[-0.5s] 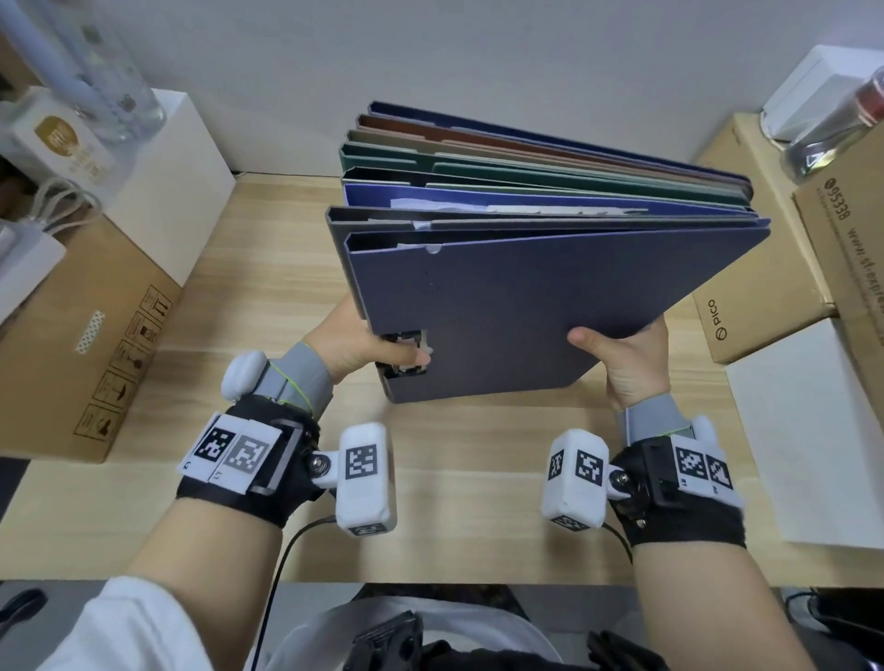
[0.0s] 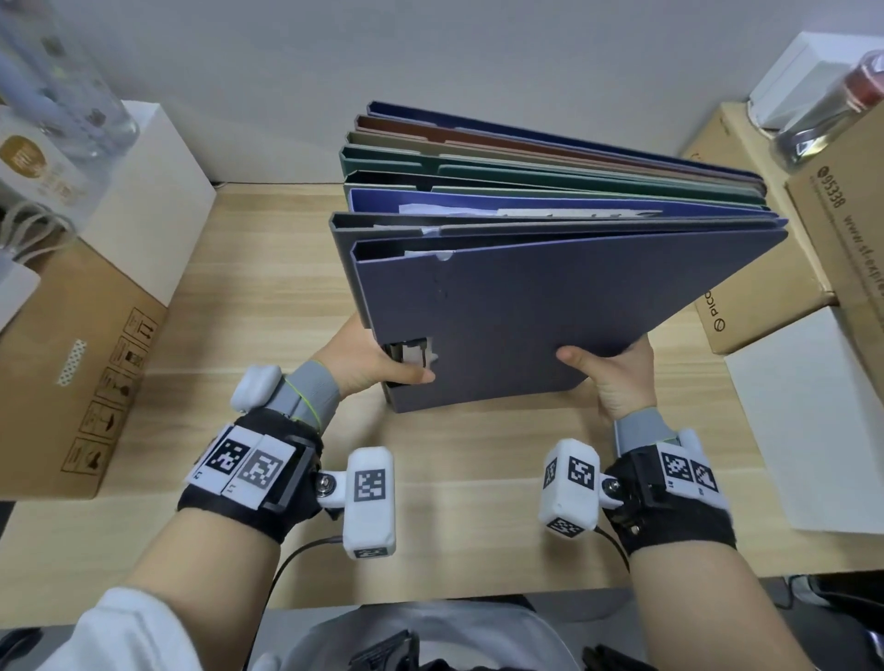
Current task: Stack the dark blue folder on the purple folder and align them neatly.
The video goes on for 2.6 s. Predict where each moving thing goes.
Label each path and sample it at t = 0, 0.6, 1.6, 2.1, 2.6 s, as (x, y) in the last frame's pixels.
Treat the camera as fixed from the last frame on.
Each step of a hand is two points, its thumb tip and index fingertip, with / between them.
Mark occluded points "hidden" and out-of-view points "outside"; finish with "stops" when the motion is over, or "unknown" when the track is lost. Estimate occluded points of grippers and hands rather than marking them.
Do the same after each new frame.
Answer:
stack of colored folders: (539, 263) (636, 233) (610, 265) (614, 247) (622, 244)
left hand: (434, 382)/(431, 327) (520, 339)/(507, 288) (583, 280)/(565, 276) (584, 269)/(561, 264) (605, 278)/(555, 245)
right hand: (555, 355)/(590, 304) (625, 332)/(665, 295) (655, 287)/(659, 289) (653, 261)/(663, 272) (641, 271)/(651, 251)

